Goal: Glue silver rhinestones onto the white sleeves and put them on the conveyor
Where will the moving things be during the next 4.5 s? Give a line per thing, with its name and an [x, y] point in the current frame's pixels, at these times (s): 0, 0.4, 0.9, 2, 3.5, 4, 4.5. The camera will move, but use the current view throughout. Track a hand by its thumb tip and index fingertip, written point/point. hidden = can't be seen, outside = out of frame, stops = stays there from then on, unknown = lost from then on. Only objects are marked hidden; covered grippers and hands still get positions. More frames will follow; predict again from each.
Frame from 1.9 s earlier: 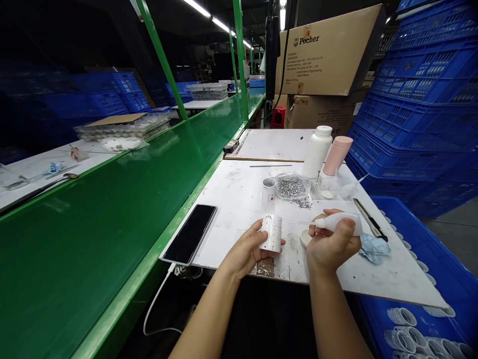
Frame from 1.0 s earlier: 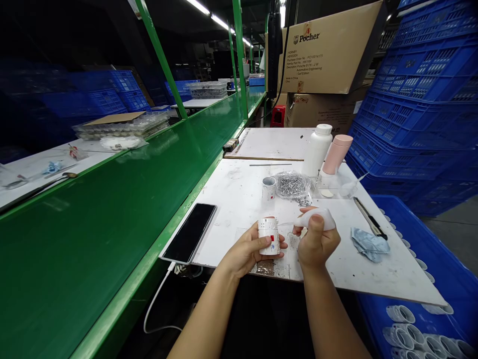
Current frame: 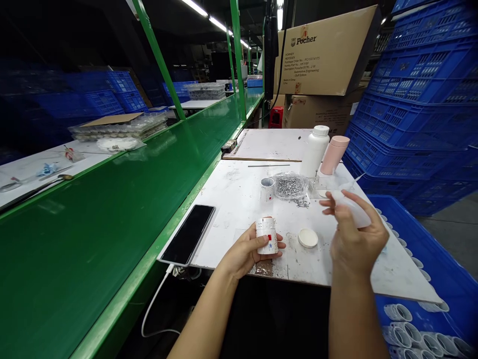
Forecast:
translucent glue squeeze bottle: [351, 212] [350, 199] [341, 204] stops
right hand: [340, 206]/[339, 197] [343, 202]/[340, 194] [351, 200]/[365, 191] [312, 214]/[310, 217] [309, 218]/[305, 219] [312, 217]/[308, 221] [314, 216]/[314, 222]

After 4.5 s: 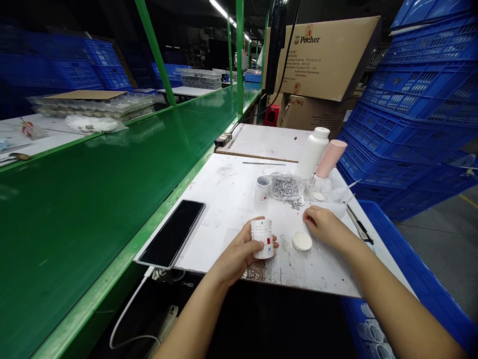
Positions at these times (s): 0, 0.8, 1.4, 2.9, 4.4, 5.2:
white sleeve with red mark: [262, 239] [262, 239] [263, 239] [263, 240] [271, 254] [260, 237]
small silver rhinestone: hidden hidden [307, 228] [300, 236] [284, 257] hidden
left hand: [267, 245]/[264, 221] [267, 244]/[266, 222] [267, 244]/[266, 220] [269, 250]/[265, 218] [275, 276]/[276, 233] [262, 246]/[258, 211]
right hand: [308, 220]/[307, 225] [306, 219]/[304, 223] [311, 228]/[309, 231] [299, 234]/[301, 239] [280, 255]/[289, 259] [314, 212]/[309, 214]

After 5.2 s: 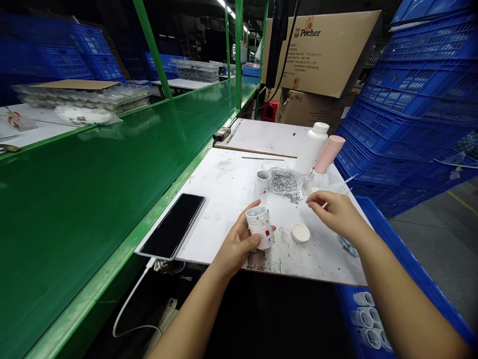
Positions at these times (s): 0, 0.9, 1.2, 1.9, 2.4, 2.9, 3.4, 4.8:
white sleeve with red mark: [260, 228] [262, 230] [262, 230] [263, 228] [263, 226] [263, 235] stops
small silver rhinestone: hidden hidden [299, 210] [298, 227] [298, 226] [287, 230] [277, 233] [279, 237]
left hand: [263, 237]/[258, 203] [265, 239]/[262, 206] [265, 239]/[262, 206] [263, 233]/[259, 204] [263, 226]/[258, 203] [256, 223]/[272, 221] [254, 217]/[274, 230] [258, 224]/[277, 229]
right hand: [312, 205]/[307, 207] [300, 207]/[298, 211] [302, 211]/[301, 214] [304, 228]/[302, 234] [304, 228]/[302, 233] [293, 231]/[291, 235] [284, 233]/[276, 236] [286, 240]/[282, 242]

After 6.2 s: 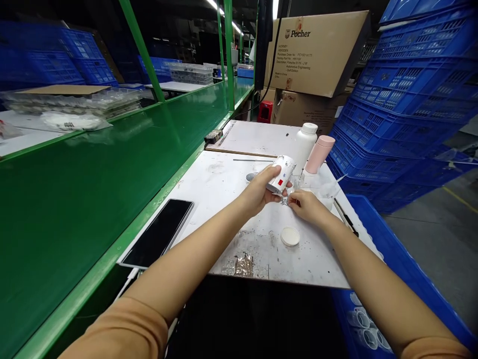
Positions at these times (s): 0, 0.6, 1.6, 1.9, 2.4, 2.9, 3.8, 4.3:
white sleeve with red mark: [281, 175] [275, 187] [286, 195] [290, 198] stops
small silver rhinestone: hidden [290, 232] [301, 207] [302, 197] [302, 199] stops
left hand: [282, 167]/[286, 173] [274, 178]/[283, 184] [293, 200]/[291, 183] [296, 208]/[293, 183] [298, 209]/[297, 181] stops
right hand: [293, 204]/[290, 207] [297, 235]/[296, 238] [302, 210]/[306, 211] [305, 196]/[309, 197] [303, 198]/[307, 199] [302, 200]/[305, 202] stops

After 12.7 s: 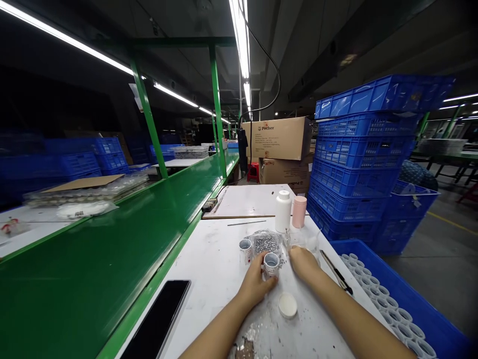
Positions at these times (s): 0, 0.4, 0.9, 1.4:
white sleeve with red mark: [271, 266] [269, 244] [275, 258] [275, 257]
small silver rhinestone: hidden [284, 257] [288, 254] [289, 294]
left hand: [273, 280]/[271, 255] [275, 254]/[272, 240] [283, 268]/[277, 250] [283, 266]/[278, 253]
right hand: [296, 257]/[291, 264] [283, 256]/[284, 260] [290, 253]/[293, 259] [295, 294]/[294, 300]

